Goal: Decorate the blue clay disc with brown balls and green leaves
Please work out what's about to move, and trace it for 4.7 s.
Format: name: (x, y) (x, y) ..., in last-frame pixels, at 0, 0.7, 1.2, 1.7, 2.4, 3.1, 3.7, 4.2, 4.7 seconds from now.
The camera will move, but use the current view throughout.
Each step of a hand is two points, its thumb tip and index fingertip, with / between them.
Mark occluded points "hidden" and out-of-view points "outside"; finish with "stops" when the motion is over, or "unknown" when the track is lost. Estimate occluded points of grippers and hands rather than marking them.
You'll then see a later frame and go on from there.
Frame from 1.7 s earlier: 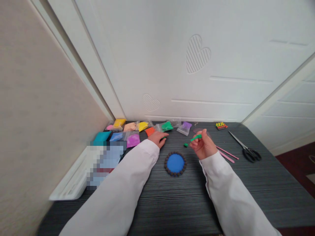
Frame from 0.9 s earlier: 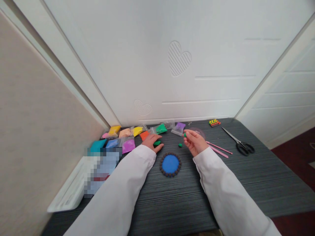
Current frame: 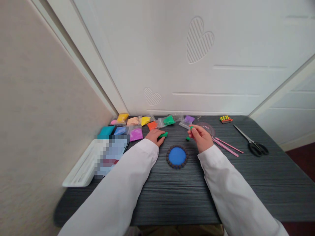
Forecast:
small oblong green clay piece: (191, 128) (193, 130) (191, 130) (193, 139) (197, 150) (198, 156) (197, 150) hidden hidden
right hand: (192, 129)/(190, 127) (195, 128)/(191, 133) (191, 130)/(188, 129) (187, 133)/(184, 129) (197, 153)/(195, 144) (199, 168)/(199, 153) (195, 166)/(192, 155) (195, 168)/(191, 158) (189, 155)/(188, 147)

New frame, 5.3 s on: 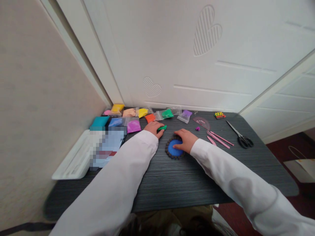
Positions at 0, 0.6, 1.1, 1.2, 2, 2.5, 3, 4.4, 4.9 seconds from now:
clear pink protractor: (202, 123) (202, 123) (202, 123) (202, 123) (201, 122) (200, 122) (199, 120) (192, 166) (186, 162)
left hand: (164, 130)/(164, 126) (163, 131)/(164, 126) (163, 131)/(164, 126) (163, 130)/(164, 126) (165, 131)/(165, 124) (174, 138)/(175, 135) (176, 139)/(176, 137) (177, 140)/(176, 132) (174, 142)/(174, 134)
right hand: (174, 146)/(174, 133) (174, 144)/(175, 138) (177, 139)/(176, 138) (177, 139)/(176, 138) (188, 129)/(187, 127) (202, 124)/(205, 121) (201, 123)/(204, 119) (202, 174)/(194, 171) (195, 172)/(188, 167)

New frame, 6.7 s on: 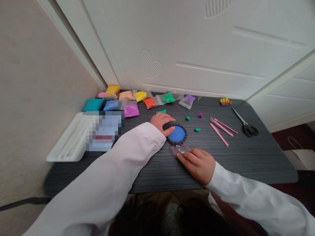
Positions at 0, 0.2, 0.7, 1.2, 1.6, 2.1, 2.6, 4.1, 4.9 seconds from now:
clear pink protractor: (181, 150) (180, 150) (176, 147) (177, 148) (177, 145) (177, 143) (178, 142) (181, 144) (183, 144)
left hand: (174, 128)/(175, 121) (174, 128)/(175, 121) (174, 127)/(175, 121) (166, 116)/(166, 113) (166, 116)/(167, 114) (167, 118)/(168, 114) (172, 122)/(173, 117) (177, 132)/(175, 116) (176, 133)/(176, 118)
right hand: (186, 162)/(177, 155) (185, 162)/(176, 155) (178, 160)/(172, 152) (183, 159)/(183, 153) (184, 152)/(186, 148) (184, 146)/(187, 143) (185, 146)/(186, 142) (189, 154)/(185, 147) (190, 155)/(186, 147)

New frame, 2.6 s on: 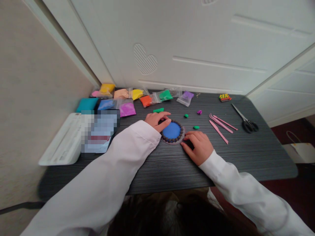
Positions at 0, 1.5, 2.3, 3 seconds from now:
clear pink protractor: (176, 141) (180, 143) (182, 143) (184, 140)
left hand: (170, 121)/(171, 115) (175, 131)/(173, 114) (175, 131)/(174, 115) (171, 123)/(172, 109)
right hand: (184, 144)/(185, 140) (188, 153)/(184, 145) (188, 154)/(184, 146) (193, 156)/(188, 146)

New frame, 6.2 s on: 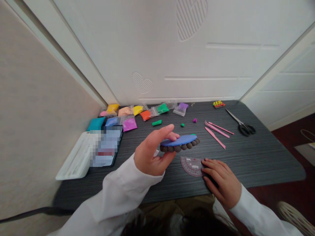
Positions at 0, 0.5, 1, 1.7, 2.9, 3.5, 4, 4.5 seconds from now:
blue clay disc with brown ball rim: (180, 142) (177, 139) (171, 142) (170, 139) stops
small oblong green clay piece: (193, 134) (193, 134) (193, 134) (193, 134) (193, 134) (193, 136) (196, 155) (195, 154)
clear pink protractor: (192, 166) (192, 166) (192, 166) (192, 166) (208, 111) stops
left hand: (173, 150)/(171, 128) (174, 144)/(167, 117) (172, 139)/(166, 124) (164, 121)/(159, 118) (161, 125)/(159, 121) (161, 126)/(160, 123) stops
right hand: (209, 180)/(202, 171) (209, 180)/(202, 171) (208, 179)/(202, 171) (209, 180)/(202, 171) (215, 115)/(211, 112) (192, 138)/(193, 137) (200, 168)/(197, 156) (198, 159)/(197, 156)

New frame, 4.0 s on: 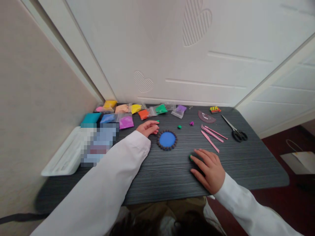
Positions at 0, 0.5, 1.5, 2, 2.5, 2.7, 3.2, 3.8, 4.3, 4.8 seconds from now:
small oblong green clay piece: (191, 157) (190, 156) (187, 158) (189, 157) (186, 162) (185, 164) (188, 157) stops
left hand: (159, 126)/(159, 123) (159, 127)/(159, 124) (158, 127)/(159, 124) (158, 127)/(159, 124) (148, 120)/(150, 120) (149, 120)/(151, 120) stops
right hand: (194, 170)/(192, 158) (193, 162)/(192, 158) (192, 175)/(187, 156) (190, 176)/(186, 156) (190, 176)/(185, 156) (188, 179)/(184, 158) (191, 169)/(190, 150) (191, 175)/(186, 155) (190, 172)/(186, 153) (190, 171)/(185, 152)

